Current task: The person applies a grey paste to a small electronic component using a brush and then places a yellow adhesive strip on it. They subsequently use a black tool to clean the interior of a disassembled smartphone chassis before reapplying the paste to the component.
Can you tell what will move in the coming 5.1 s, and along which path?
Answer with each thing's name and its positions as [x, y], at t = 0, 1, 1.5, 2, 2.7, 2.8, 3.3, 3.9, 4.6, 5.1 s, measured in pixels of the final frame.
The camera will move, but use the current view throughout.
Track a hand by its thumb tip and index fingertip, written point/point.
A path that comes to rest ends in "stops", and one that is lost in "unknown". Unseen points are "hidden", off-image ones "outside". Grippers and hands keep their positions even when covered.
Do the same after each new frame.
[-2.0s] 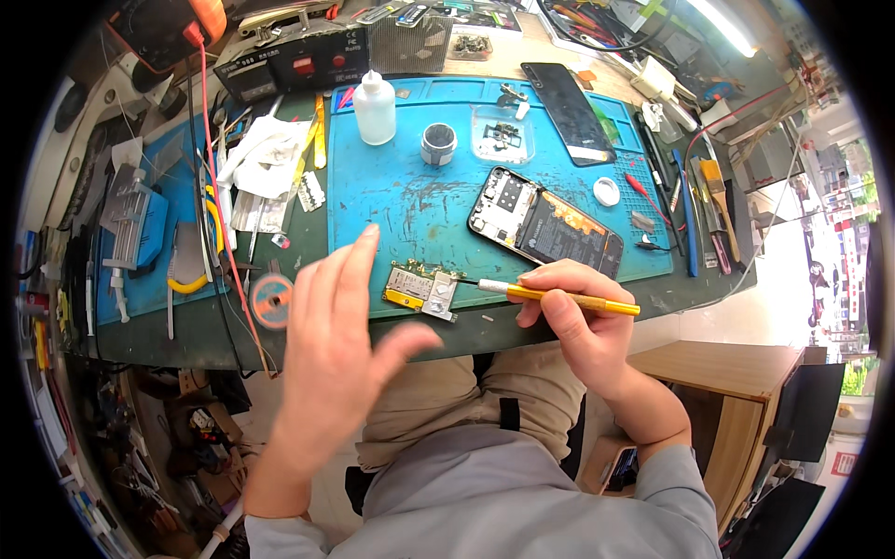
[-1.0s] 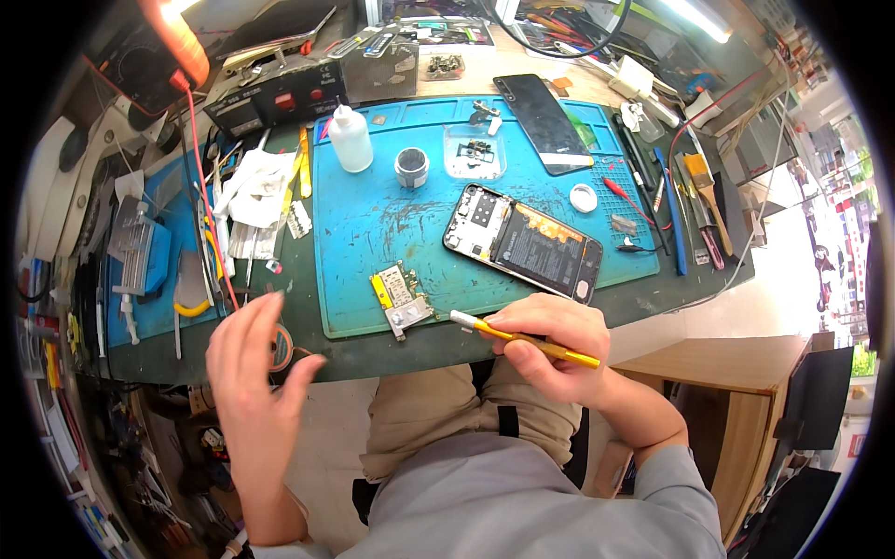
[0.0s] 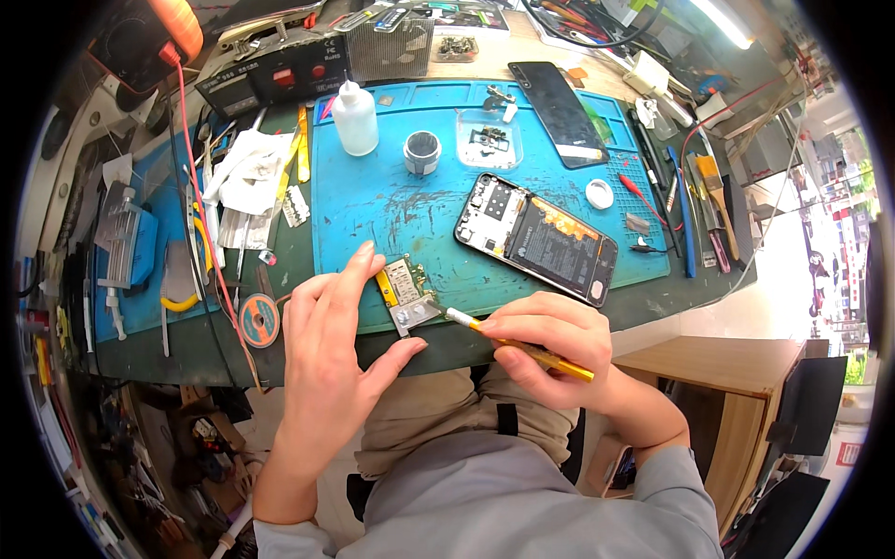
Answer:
yellow-handled craft knife: [516, 342] [488, 365] [496, 364] [496, 365] [492, 365] [495, 366] [505, 363] [493, 373] [494, 371] [500, 369]
left hand: [410, 344]/[369, 247] [414, 343]/[368, 248] [415, 343]/[370, 249] [421, 340]/[373, 251] [426, 342]/[372, 253] [426, 342]/[372, 253] [424, 346]/[370, 259] [384, 332]/[385, 269] unknown
right hand: [497, 347]/[487, 326] [488, 359]/[475, 352] [495, 355]/[482, 348] [492, 363]/[481, 353] [489, 362]/[476, 355] [491, 362]/[478, 355] [500, 361]/[488, 350] [494, 367]/[477, 365] [495, 366]/[479, 358] [499, 357]/[486, 352]

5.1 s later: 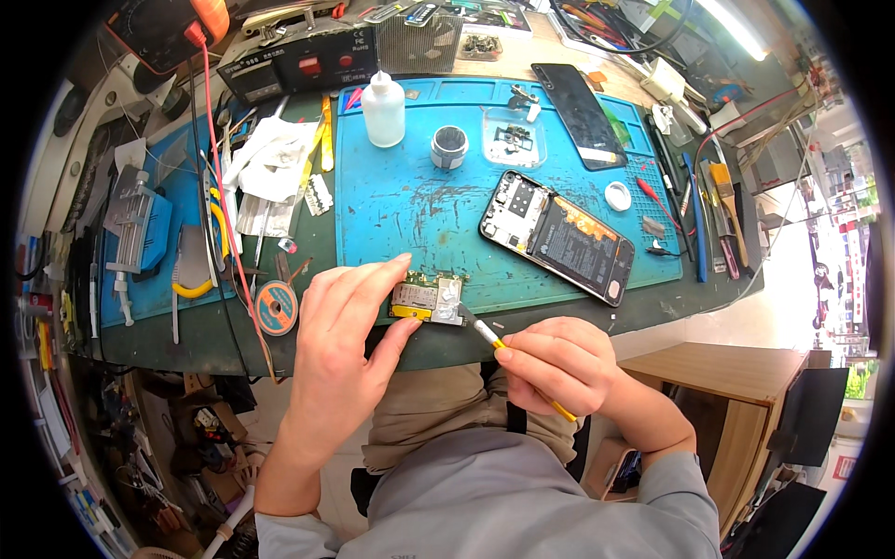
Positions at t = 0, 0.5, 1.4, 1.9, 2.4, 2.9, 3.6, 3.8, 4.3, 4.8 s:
small phone circuit board: [428, 298] [437, 295] [435, 296] [435, 296] [435, 296] [435, 297] [428, 292] [430, 288] [517, 328] [518, 373]
yellow-handled craft knife: [517, 365] [505, 363] [515, 363] [527, 359] [521, 360] [535, 369] [647, 141] [641, 134] [646, 144] [646, 144]
left hand: [405, 325]/[405, 260] [416, 331]/[413, 290] [410, 330]/[407, 288] [408, 330]/[406, 286] [408, 329]/[405, 286] [409, 331]/[404, 285] [398, 313]/[398, 274] [398, 310]/[395, 276] [484, 321]/[486, 314] [481, 319]/[501, 303]
right hand: [516, 353]/[505, 347] [505, 356]/[495, 351] [518, 358]/[507, 350] [524, 355]/[508, 346] [523, 365]/[502, 356] [536, 362]/[518, 357] [634, 148]/[636, 124] [634, 148]/[635, 128] [565, 284]/[532, 291] [552, 352]/[529, 319]

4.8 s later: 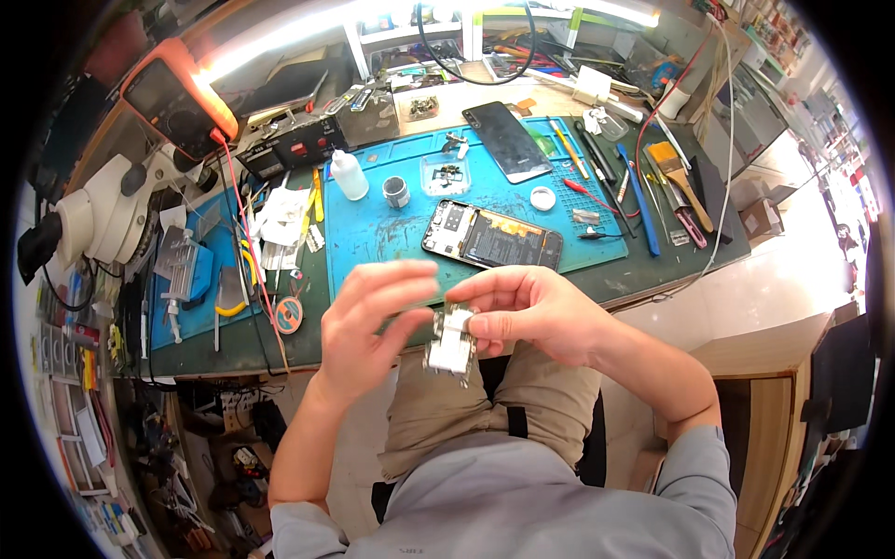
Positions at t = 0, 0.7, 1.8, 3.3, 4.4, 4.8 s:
small phone circuit board: [452, 344] [463, 298] [540, 214] [440, 136] [428, 175] [431, 177]
open smartphone chassis with battery: [492, 239] [492, 239] [495, 227] [427, 214] stops
left hand: [421, 306]/[421, 286] [455, 323]/[434, 283] [503, 243]/[482, 213] [417, 207]/[421, 181] [416, 220]/[420, 182] [417, 222]/[420, 182]
right hand: [474, 322]/[459, 302] [491, 302]/[488, 280] [561, 231]/[563, 220] [466, 141]/[464, 124] [475, 191]/[468, 178] [477, 189]/[474, 177]

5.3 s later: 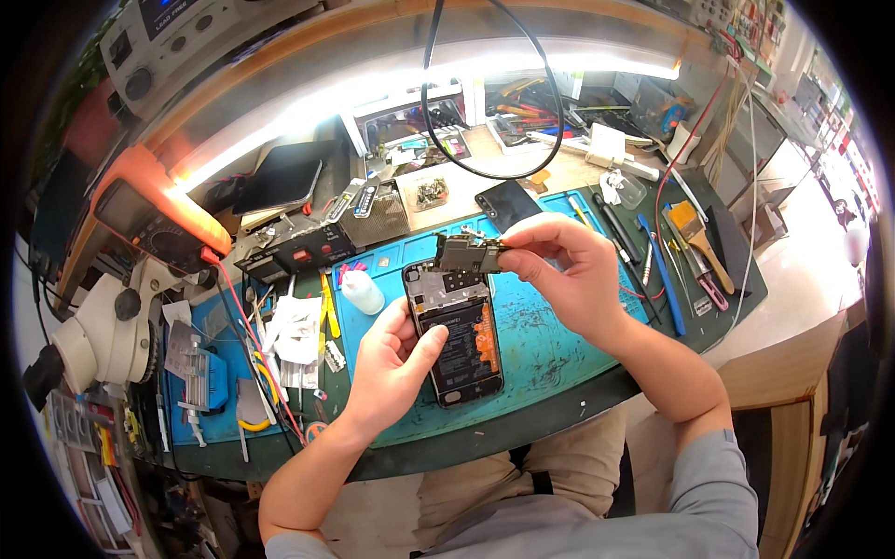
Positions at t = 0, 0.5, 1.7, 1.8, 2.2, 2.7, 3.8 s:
small phone circuit board: [468, 253] [455, 275] [462, 290] [482, 261] [464, 302] [465, 346] [495, 284]
left hand: [444, 330]/[444, 297] [443, 332]/[442, 293] [453, 339]/[410, 269] [444, 330]/[403, 266] [428, 317]/[433, 288] stops
right hand: [501, 263]/[501, 248] [489, 269]/[489, 259] [496, 308]/[477, 272] [504, 288]/[492, 233] [487, 327]/[463, 257] [495, 358]/[461, 324] [515, 315]/[510, 242]

